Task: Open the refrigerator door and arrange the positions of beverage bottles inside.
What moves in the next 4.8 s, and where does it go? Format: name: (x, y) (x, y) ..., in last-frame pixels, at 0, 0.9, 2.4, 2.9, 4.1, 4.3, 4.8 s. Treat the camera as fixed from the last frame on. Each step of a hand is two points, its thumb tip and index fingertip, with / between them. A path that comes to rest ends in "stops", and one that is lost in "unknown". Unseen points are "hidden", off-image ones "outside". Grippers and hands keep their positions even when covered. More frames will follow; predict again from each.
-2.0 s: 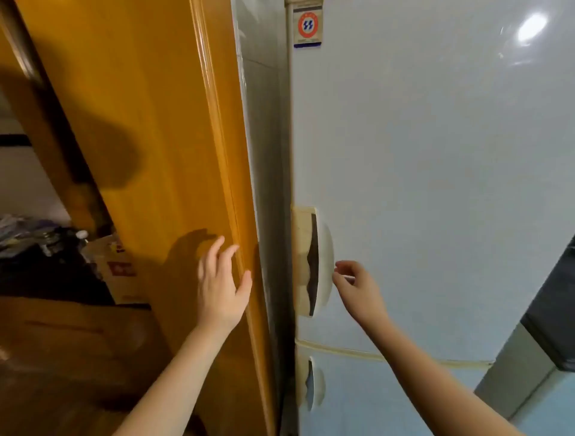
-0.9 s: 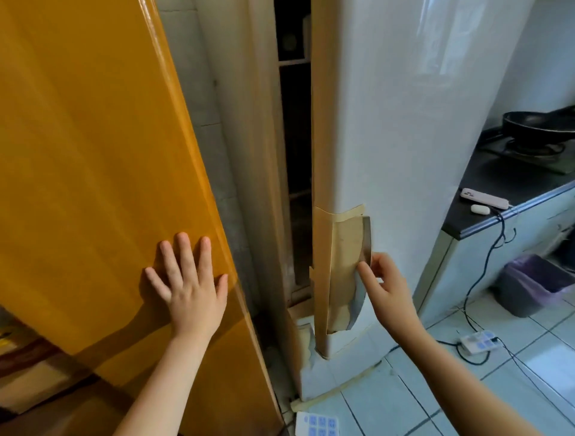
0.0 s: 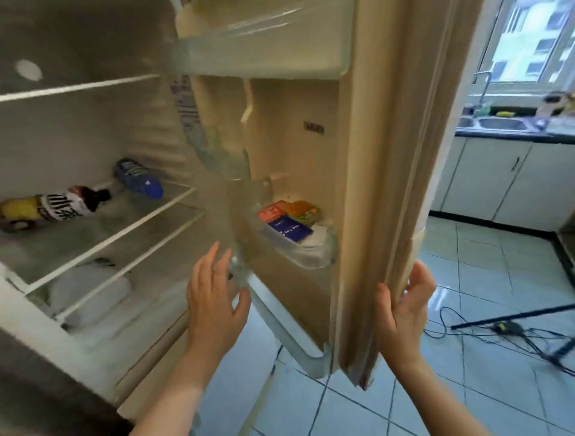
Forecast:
white upper refrigerator door: (314, 171) (343, 114) (322, 116) stops
iced tea bottle with black cap: (54, 207) (54, 207) (54, 207) (54, 207) (25, 179) (8, 188) (1, 191)
blue sports drink bottle: (138, 178) (138, 178) (138, 178) (138, 178) (117, 158) (109, 165) (108, 166)
left hand: (245, 285)/(229, 253) (281, 180)/(265, 141) (211, 234)/(202, 216) (104, 209)/(98, 205) (37, 164)/outside (16, 167)/outside (37, 206)/outside
right hand: (382, 286)/(404, 259) (425, 154)/(428, 142) (281, 185)/(275, 182) (170, 199)/(163, 187) (91, 118)/(85, 113) (76, 116)/(67, 116) (106, 181)/(103, 150)

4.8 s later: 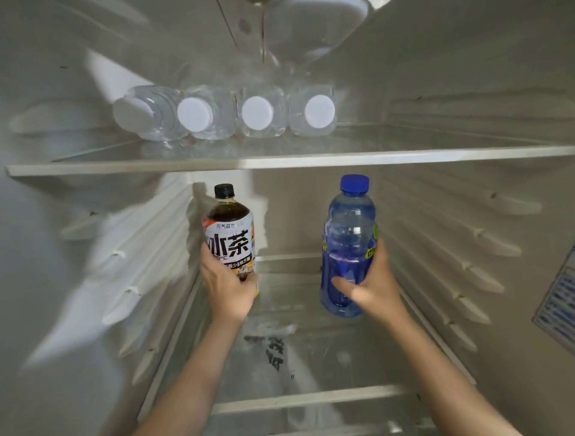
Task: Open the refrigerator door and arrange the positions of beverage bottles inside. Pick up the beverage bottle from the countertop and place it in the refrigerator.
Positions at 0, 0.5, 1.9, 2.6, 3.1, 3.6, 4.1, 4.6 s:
iced tea bottle with black cap: (230, 243) (223, 235) (218, 231) (218, 238) hidden hidden hidden hidden
blue sports drink bottle: (349, 247) (353, 229) (368, 219) (361, 224) (361, 224) hidden hidden hidden
left hand: (250, 271)/(209, 242) (235, 263)/(203, 239) (239, 269)/(205, 245) (324, 346)/(325, 327) outside unknown
right hand: (331, 280)/(354, 233) (325, 259)/(363, 235) (352, 264)/(383, 250) (419, 392)/(413, 365) unknown

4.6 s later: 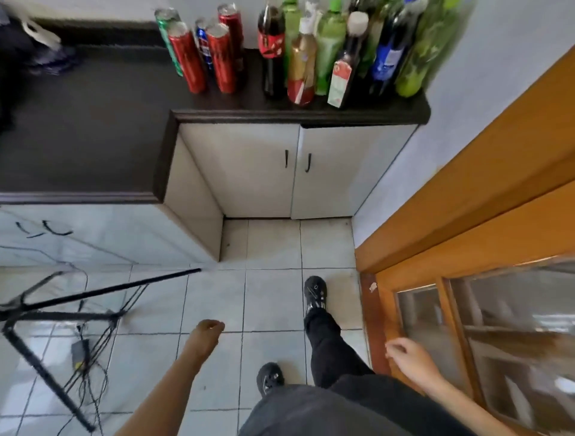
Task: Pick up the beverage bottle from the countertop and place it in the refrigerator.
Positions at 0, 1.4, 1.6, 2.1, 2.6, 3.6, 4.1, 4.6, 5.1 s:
amber drink bottle with white cap: (302, 63) (302, 63) (307, 67) (301, 82) (278, 162) outside outside hidden hidden
dark bottle with white cap and green neck label: (346, 63) (346, 63) (345, 68) (346, 75) (306, 115) outside hidden hidden hidden
left hand: (222, 327)/(220, 330) (316, 39)/(305, 16) (313, 36)/(308, 20) (304, 44)/(296, 30) (258, 130)/(244, 119) outside unknown
right hand: (386, 349)/(382, 348) (351, 36)/(364, 21) (345, 42)/(360, 29) (343, 49)/(349, 47) (295, 90)/(295, 89) outside unknown

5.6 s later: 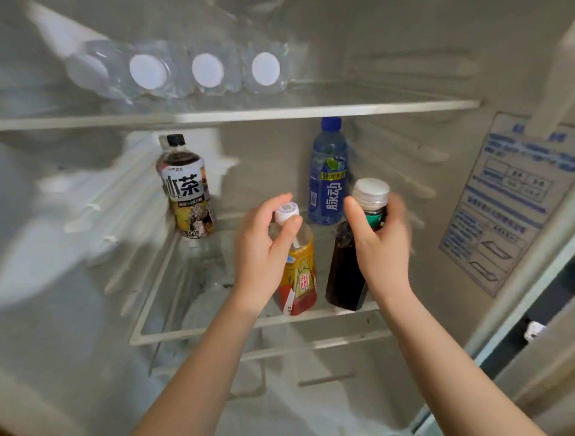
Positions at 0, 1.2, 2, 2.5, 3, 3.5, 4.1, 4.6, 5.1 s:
amber drink bottle with white cap: (294, 263) (300, 218) (302, 205) stops
dark bottle with white cap and green neck label: (355, 247) (339, 215) (339, 203) (333, 202) stops
left hand: (294, 216)/(290, 195) (305, 248)/(291, 217) (306, 235)/(276, 205) (335, 321)/(338, 305) outside unknown
right hand: (347, 200)/(360, 199) (335, 240)/(349, 218) (332, 234)/(353, 216) (389, 361)/(393, 332) outside unknown

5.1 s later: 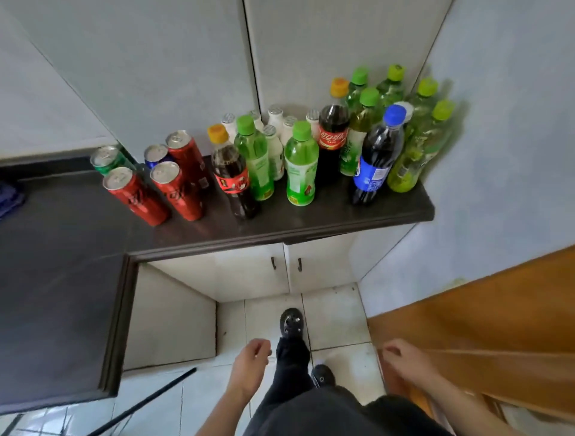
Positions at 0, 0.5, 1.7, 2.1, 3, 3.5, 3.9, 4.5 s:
Coca-Cola bottle with yellow cap: (232, 174) (232, 174) (241, 257) (220, 402) hidden hidden hidden hidden
Pepsi bottle with blue cap: (377, 157) (377, 157) (334, 192) (263, 286) hidden hidden hidden hidden
left hand: (267, 343)/(272, 347) (238, 182)/(210, 171) (207, 223)/(216, 228) (171, 390)/(182, 375) unknown
right hand: (384, 350)/(380, 344) (375, 188)/(395, 179) (330, 190)/(344, 158) (256, 297)/(247, 253) unknown

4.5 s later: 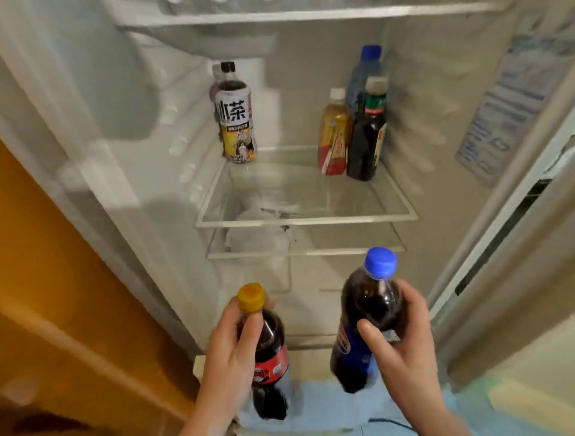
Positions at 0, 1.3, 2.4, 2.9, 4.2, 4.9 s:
Coca-Cola bottle with yellow cap: (267, 355) (341, 135) (341, 131) (348, 116) hidden hidden
Pepsi bottle with blue cap: (364, 322) (385, 116) (383, 120) (382, 118) hidden hidden
left hand: (260, 310)/(271, 303) (346, 89)/(351, 93) (343, 173)/(332, 159) (342, 215)/(344, 195) outside unknown
right hand: (354, 325)/(384, 284) (384, 109)/(400, 83) (359, 165)/(384, 127) (403, 242)/(400, 228) unknown

